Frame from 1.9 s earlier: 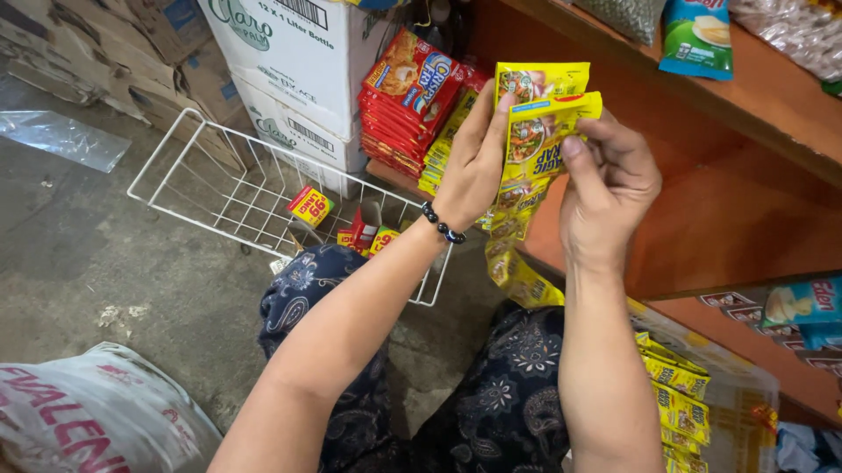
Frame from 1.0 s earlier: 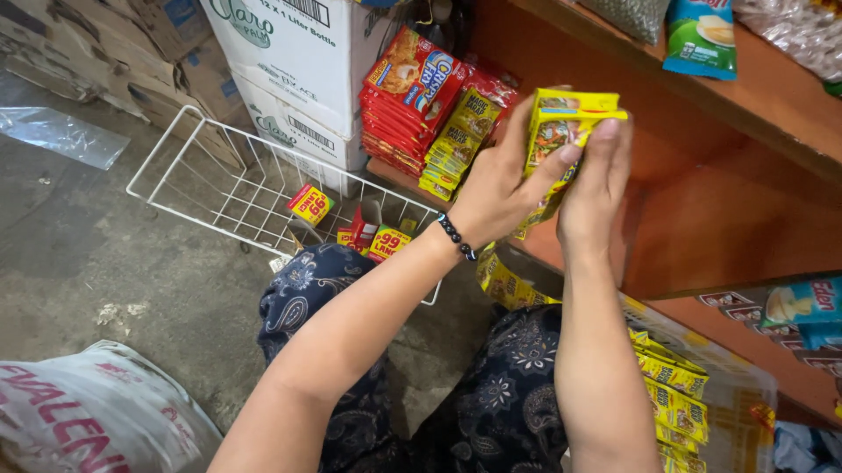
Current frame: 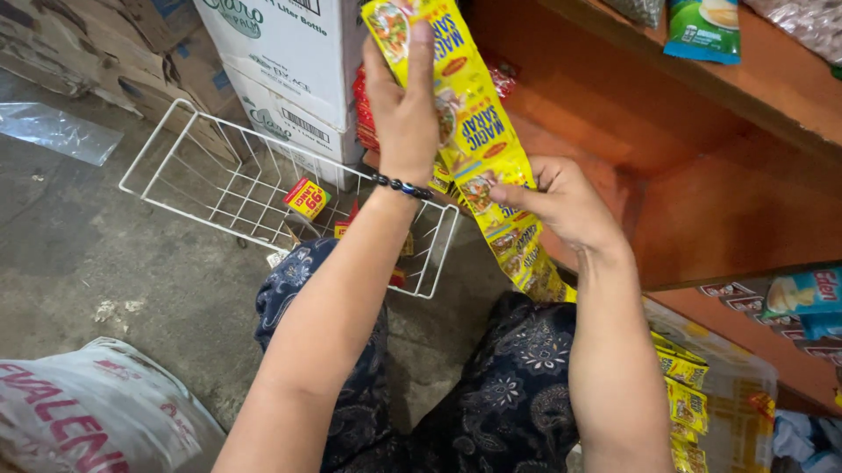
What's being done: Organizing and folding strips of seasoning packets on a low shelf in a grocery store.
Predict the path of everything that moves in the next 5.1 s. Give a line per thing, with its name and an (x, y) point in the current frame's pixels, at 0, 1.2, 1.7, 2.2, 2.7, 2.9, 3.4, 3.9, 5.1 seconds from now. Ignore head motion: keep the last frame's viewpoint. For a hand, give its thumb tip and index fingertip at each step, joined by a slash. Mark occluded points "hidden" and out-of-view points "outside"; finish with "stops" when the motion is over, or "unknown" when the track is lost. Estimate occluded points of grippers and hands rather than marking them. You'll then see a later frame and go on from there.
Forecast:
yellow Magic Sarap packet strip: (474, 131) (481, 144) (521, 137) (544, 157) (551, 158) (550, 159) (554, 141) (495, 133) (429, 124)
left hand: (421, 34)/(408, 11) (421, 31)/outside (523, 99)/(492, 42) (526, 109)/(524, 68) (569, 156)/(523, 79) (568, 151)/(538, 89) (564, 146)/(523, 96) (486, 70)/(460, 57) (318, 6)/outside
right hand: (493, 195)/(484, 182) (572, 227)/(573, 195) (580, 180)/(594, 162) (577, 147)/(603, 128) (586, 134)/(610, 123) (587, 120)/(617, 84) (595, 108)/(598, 90) (499, 153)/(502, 113) (574, 241)/(586, 208)

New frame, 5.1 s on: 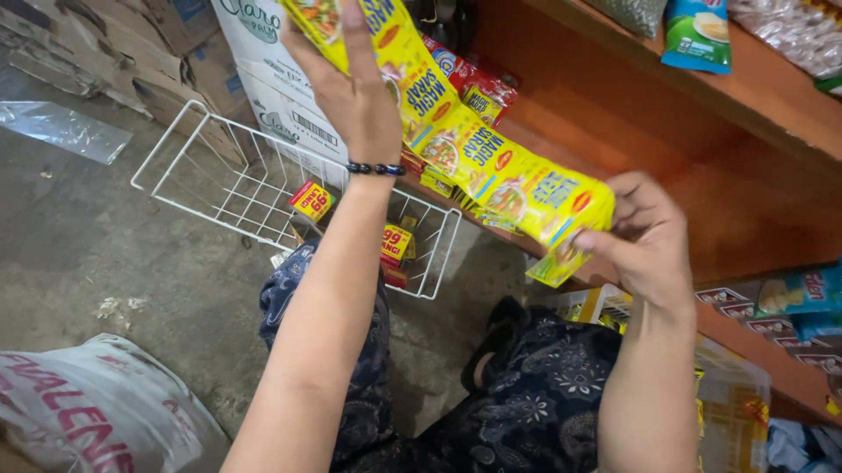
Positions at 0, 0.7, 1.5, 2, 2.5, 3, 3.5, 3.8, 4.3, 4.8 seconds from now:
yellow Magic Sarap packet strip: (441, 125) (551, 139) (532, 170) (530, 211) (582, 180) (587, 208) (576, 222) (581, 225) (547, 211) (529, 197)
bunch of folded yellow seasoning packets: (484, 213) (484, 213) (484, 213) (484, 213) (484, 213) (530, 164) (521, 175) (522, 167) (510, 158) (510, 156)
left hand: (341, 12)/(302, 2) (521, 95)/(505, 62) (525, 124)/(514, 118) (512, 180)/(514, 204) (566, 140)/(551, 153) (538, 244)/(536, 237) (520, 248)/(526, 236) (517, 222)/(532, 207) (498, 216)/(501, 205) (501, 212)/(514, 192)
right hand: (577, 240)/(589, 209) (576, 159)/(625, 98) (553, 147)/(546, 130) (532, 189)/(557, 165) (573, 180)/(570, 169) (577, 207)/(578, 201) (573, 225)/(588, 219) (579, 228)/(591, 225) (541, 203)/(571, 213) (539, 195)/(538, 194)

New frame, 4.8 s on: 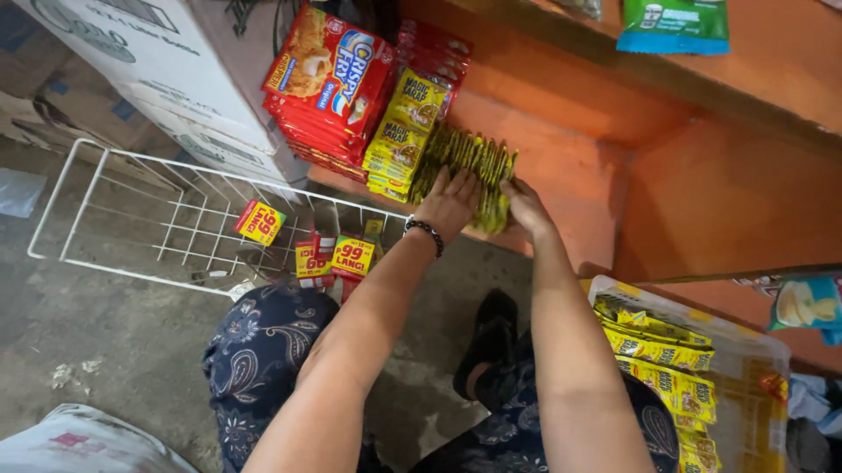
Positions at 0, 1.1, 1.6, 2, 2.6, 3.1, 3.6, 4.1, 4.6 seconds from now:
yellow Magic Sarap packet strip: (664, 389) (664, 389) (664, 389) (664, 389) (664, 389) (664, 389) (664, 389) (712, 414) (761, 444)
left hand: (465, 205)/(476, 180) (461, 251)/(486, 197) (463, 253)/(493, 202) (466, 252)/(496, 202) (475, 246)/(498, 192) (566, 243)/(567, 221) (665, 400)/(658, 395) (595, 371)/(591, 368) (637, 360)/(629, 338)
right hand: (504, 179)/(505, 175) (499, 151)/(491, 163) (520, 151)/(493, 154) (523, 149)/(497, 160) (545, 151)/(536, 156) (578, 212)/(588, 208) (666, 412)/(658, 423) (616, 371)/(623, 367) (660, 385)/(658, 400)

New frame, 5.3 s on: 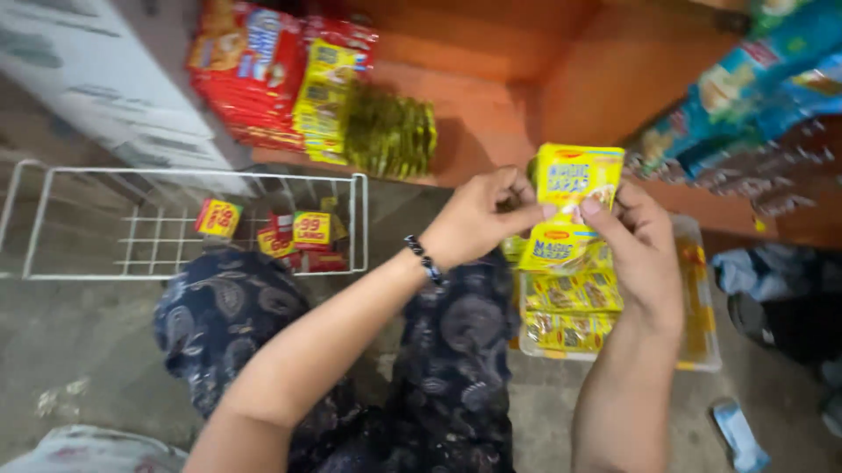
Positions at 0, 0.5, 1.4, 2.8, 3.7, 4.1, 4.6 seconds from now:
yellow Magic Sarap packet strip: (572, 210) (443, 136) (457, 136) (357, 50) (345, 47) (385, 58) (342, 75)
left hand: (546, 212)/(528, 202) (369, 102)/(377, 149) (386, 173)/(397, 147) (291, 7)/outside outside (375, 6)/outside outside
right hand: (594, 202)/(591, 180) (480, 44)/(494, 88) (624, 75)/(569, 71) outside (383, 30)/(374, 13) (425, 7)/(426, 6) (393, 109)/(407, 105)

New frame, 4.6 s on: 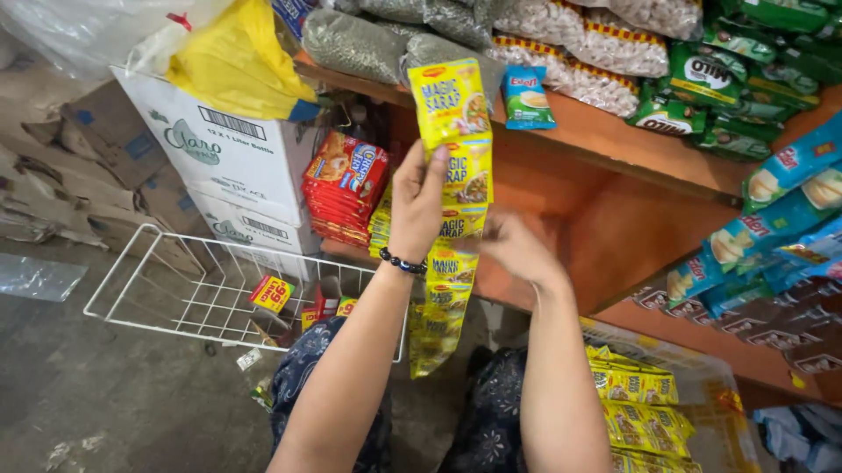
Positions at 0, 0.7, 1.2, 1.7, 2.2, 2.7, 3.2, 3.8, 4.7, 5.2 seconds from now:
yellow Magic Sarap packet strip: (457, 210) (422, 199) (424, 202) (467, 200) (490, 193) (507, 220) (519, 229) (514, 219) (400, 199) (428, 203)
left hand: (446, 151)/(463, 142) (343, 130)/(352, 113) (342, 138)/(349, 123) (377, 147)/(373, 125) (444, 167)/(447, 142) (479, 189)/(485, 170) (498, 203)/(504, 185) (508, 205)/(497, 175) (337, 139)/(334, 127) (367, 139)/(347, 125)
right hand: (469, 233)/(479, 231) (499, 278)/(484, 267) (517, 289)/(506, 278) (551, 229)/(557, 207) (543, 216)/(549, 193) (560, 191)/(568, 182) (566, 184)/(578, 180) (561, 177)/(575, 165) (488, 289)/(477, 282) (524, 260)/(531, 209)

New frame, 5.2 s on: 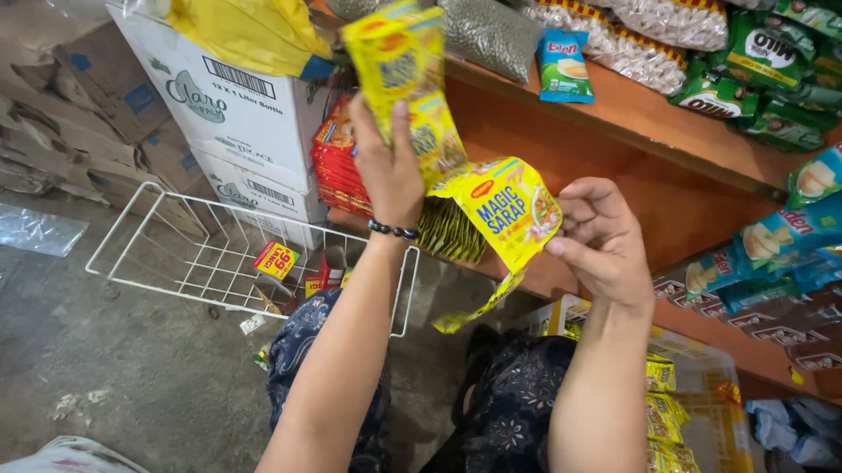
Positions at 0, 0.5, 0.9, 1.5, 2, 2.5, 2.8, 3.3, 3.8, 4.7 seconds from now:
yellow Magic Sarap packet strip: (454, 177) (519, 162) (547, 199) (547, 213) (547, 212) (547, 232) (534, 206) (454, 171) (467, 197) (542, 180)
left hand: (392, 102)/(370, 86) (494, 145)/(480, 116) (515, 179)/(510, 147) (532, 187)/(542, 163) (546, 193)/(531, 161) (563, 216)/(550, 171) (541, 189)/(522, 153) (422, 116)/(404, 96) (415, 113)/(386, 93) (515, 159)/(504, 127)
right hand: (553, 245)/(566, 191) (595, 183)/(619, 158) (609, 174)/(640, 148) (589, 170)/(630, 146) (596, 171)/(618, 147) (611, 168)/(622, 161) (575, 164)/(609, 124) (489, 276)/(476, 256) (546, 285)/(537, 261) (596, 196)/(625, 159)

